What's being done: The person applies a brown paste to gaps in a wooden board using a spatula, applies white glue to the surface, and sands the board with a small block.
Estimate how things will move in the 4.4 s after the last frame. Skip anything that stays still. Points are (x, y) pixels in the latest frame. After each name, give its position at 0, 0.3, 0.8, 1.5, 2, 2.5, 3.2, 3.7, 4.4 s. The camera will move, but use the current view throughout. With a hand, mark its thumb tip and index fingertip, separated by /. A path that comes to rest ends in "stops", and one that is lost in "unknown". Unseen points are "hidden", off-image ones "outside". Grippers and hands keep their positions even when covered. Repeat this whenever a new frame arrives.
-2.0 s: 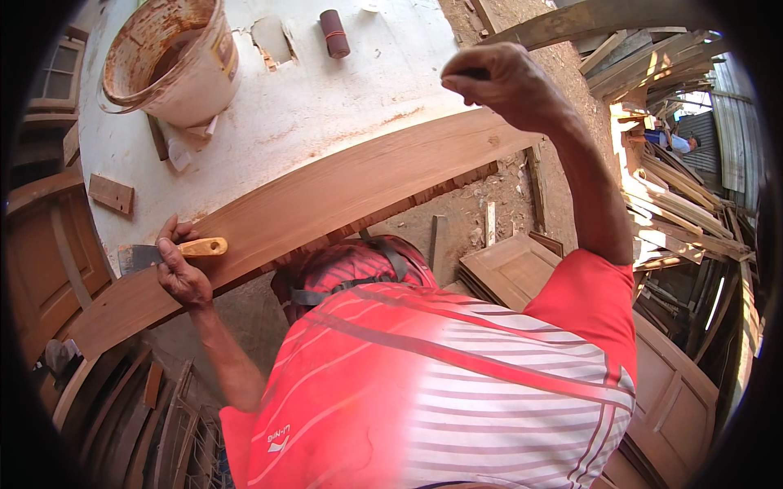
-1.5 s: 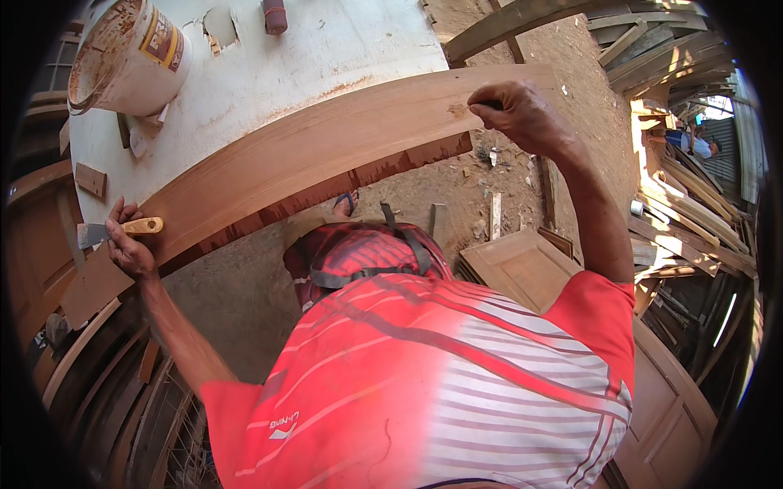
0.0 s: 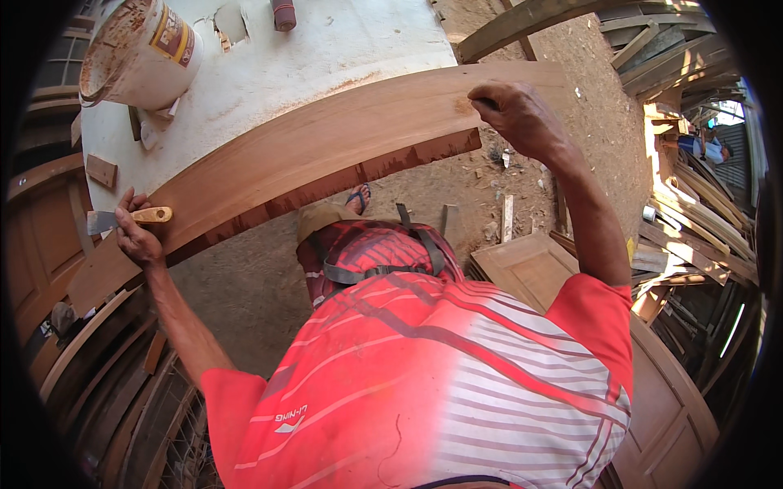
putty knife with yellow handle: (128, 218) (132, 216) (142, 209) (140, 222) (283, 164) (463, 117) (441, 122) (455, 121) (456, 123)
left hand: (115, 211)/(130, 190) (118, 209)/(133, 188) (130, 202)/(146, 182) (126, 215)/(142, 195) (313, 166)/(324, 138) (341, 125)/(331, 92) stops
right hand: (477, 101)/(475, 98) (482, 108)/(482, 105) (409, 61)/(409, 62) (171, 82)/(187, 81) (313, 201)/(311, 149) (457, 156)/(469, 117) (442, 168)/(446, 124) (453, 160)/(456, 121) (457, 159)/(459, 122)

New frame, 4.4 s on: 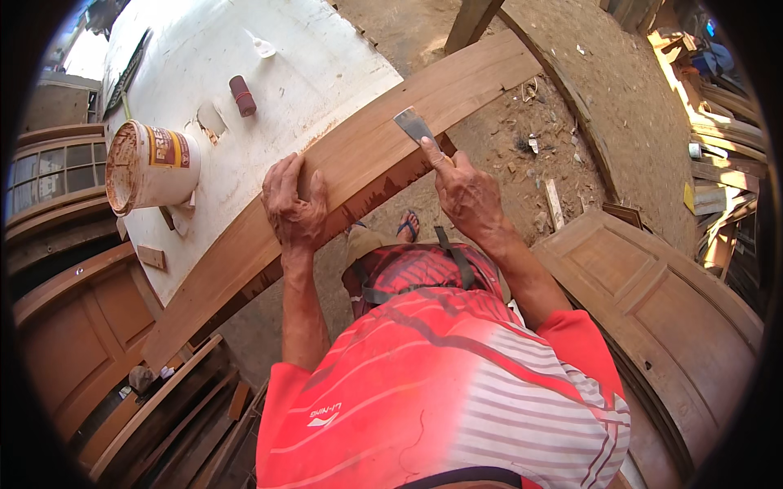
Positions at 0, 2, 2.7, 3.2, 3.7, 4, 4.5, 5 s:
putty knife with yellow handle: (425, 138) (428, 125) (439, 118) (439, 126) (436, 131) (436, 122) (452, 132) (450, 132)
right hand: (441, 172)/(425, 136) (441, 164)/(427, 129) (448, 161)/(439, 121) (449, 170)/(436, 134) (450, 166)/(437, 133) (453, 153)/(439, 123) (468, 157)/(451, 128) (463, 165)/(451, 134)

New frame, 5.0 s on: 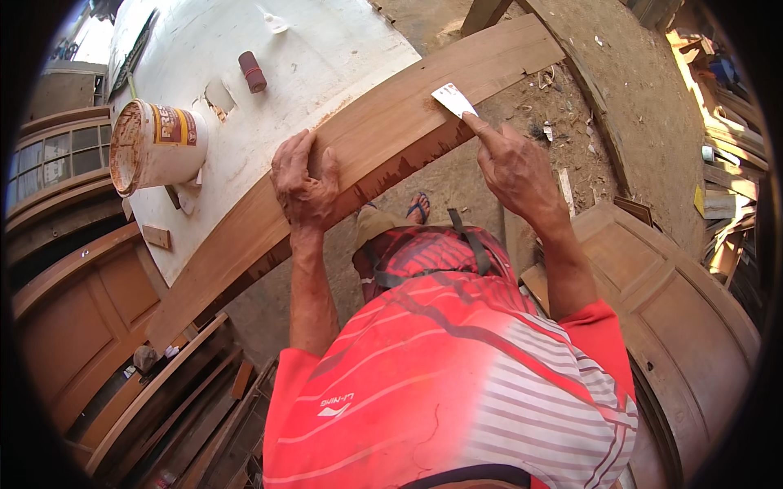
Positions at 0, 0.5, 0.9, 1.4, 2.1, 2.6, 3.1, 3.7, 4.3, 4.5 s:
putty knife with yellow handle: (467, 114) (455, 115) (445, 118) (477, 96) (454, 103) (448, 113) (266, 202) (197, 250) (189, 257) (196, 250)
right hand: (480, 148)/(468, 116) (472, 150)/(458, 115) (459, 159)/(445, 117) (487, 141)/(481, 94) (464, 148)/(457, 103) (459, 154)/(452, 112) (320, 223)/(295, 196) (158, 156)/(163, 150) (168, 149)/(170, 136) (156, 134)/(157, 129)

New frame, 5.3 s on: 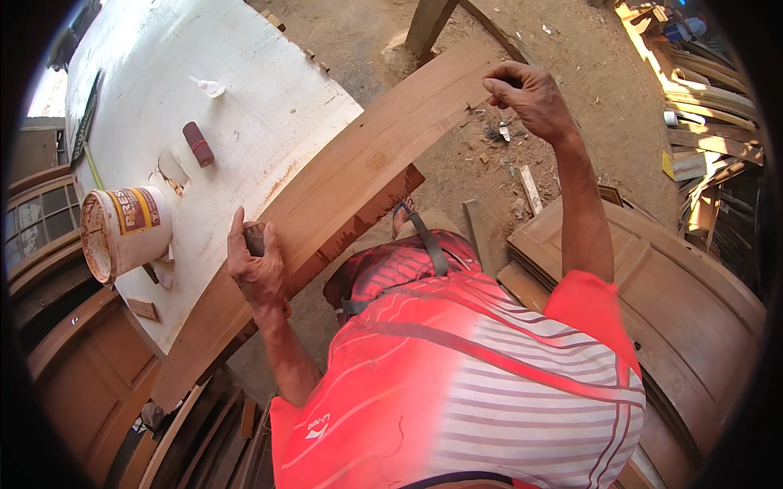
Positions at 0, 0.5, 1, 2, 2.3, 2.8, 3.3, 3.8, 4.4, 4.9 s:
putty knife with yellow handle: (257, 251) (273, 227) (277, 264) (277, 264) (277, 264) (277, 264) (277, 264) (277, 264) (280, 248) (294, 240)
left hand: (268, 226)/(241, 208) (294, 215)/(265, 198) (455, 140)/(431, 93) (462, 112)/(438, 79) (458, 131)/(459, 97) (449, 138)/(460, 100) (455, 143)/(462, 100) (472, 195)/(452, 156) (314, 259)/(280, 241) (312, 248)/(300, 246)
right hand: (485, 83)/(481, 84) (472, 105)/(468, 102) (470, 108)/(467, 105) (476, 100)/(471, 94) (490, 98)/(487, 92) (496, 102)/(491, 95) (493, 108)/(489, 98) (340, 104)/(330, 96) (116, 233)/(115, 226) (353, 247)/(348, 218)

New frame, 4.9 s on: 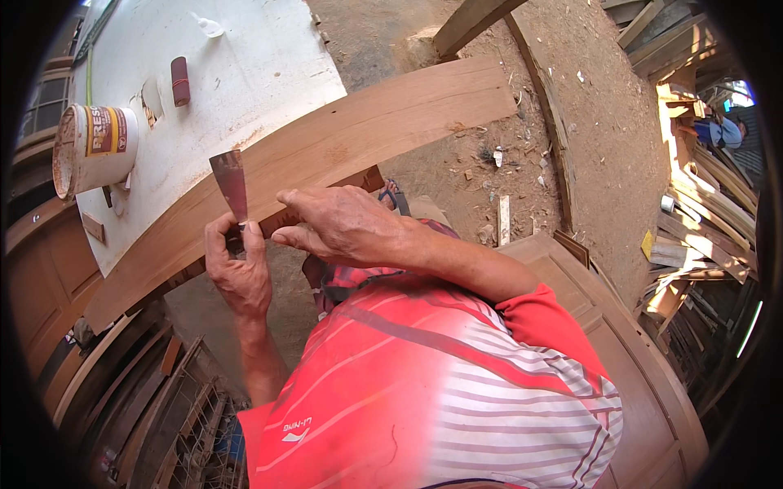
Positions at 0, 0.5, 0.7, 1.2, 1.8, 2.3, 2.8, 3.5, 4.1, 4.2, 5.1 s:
putty knife with yellow handle: (239, 208) (480, 134) (463, 128) (437, 132) (482, 118) (472, 129) (460, 130) (470, 115) (299, 134) (255, 154) (188, 162)
left hand: (250, 223)/(240, 218) (447, 171)/(436, 125) (425, 176)/(417, 121) (422, 176)/(406, 116) (419, 171)/(409, 117) (417, 168)/(410, 119) (417, 169)/(409, 119) (403, 176)/(395, 144) (261, 246)/(247, 237) (236, 248)/(222, 242) (130, 200)/(124, 199)
right hand: (288, 236)/(294, 204) (480, 164)/(495, 120) (467, 168)/(470, 120) (447, 186)/(448, 126) (487, 165)/(484, 116) (477, 168)/(472, 123) (470, 171)/(462, 126) (478, 159)/(472, 112) (326, 154)/(302, 123) (280, 165)/(259, 146) (239, 99)/(246, 71)

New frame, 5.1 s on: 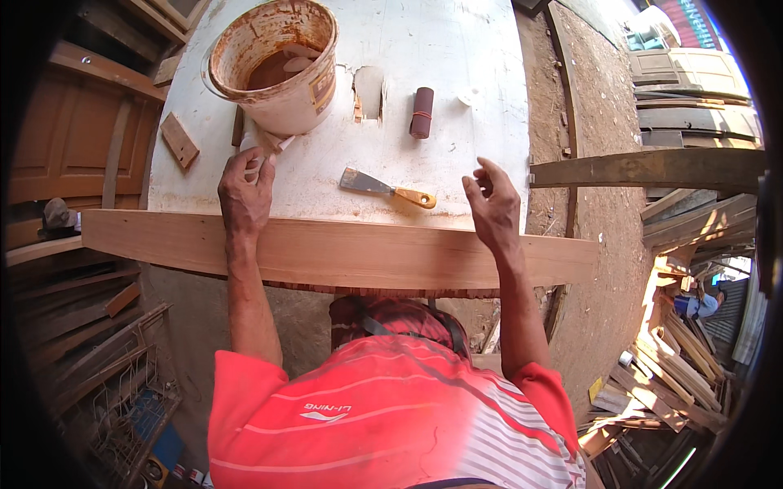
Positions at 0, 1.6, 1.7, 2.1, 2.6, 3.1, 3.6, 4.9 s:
small white glue bottle with long nozzle: (469, 98) (558, 303) (559, 303) (563, 301) (562, 299) (548, 298) (547, 295) (552, 290)
left hand: (271, 160)/(258, 150) (257, 147)/(246, 152) (255, 151)/(244, 156) (249, 156)/(238, 162) (250, 156)/(240, 166) (251, 155)/(240, 162) (258, 155)/(245, 160) (260, 155)/(249, 159)
right hand: (467, 180)/(479, 161) (556, 308)/(558, 298) (557, 308)/(559, 298) (563, 308)/(564, 298) (562, 305)/(562, 296) (548, 304)/(548, 295) (546, 298)/(548, 293) (550, 292)/(551, 286)

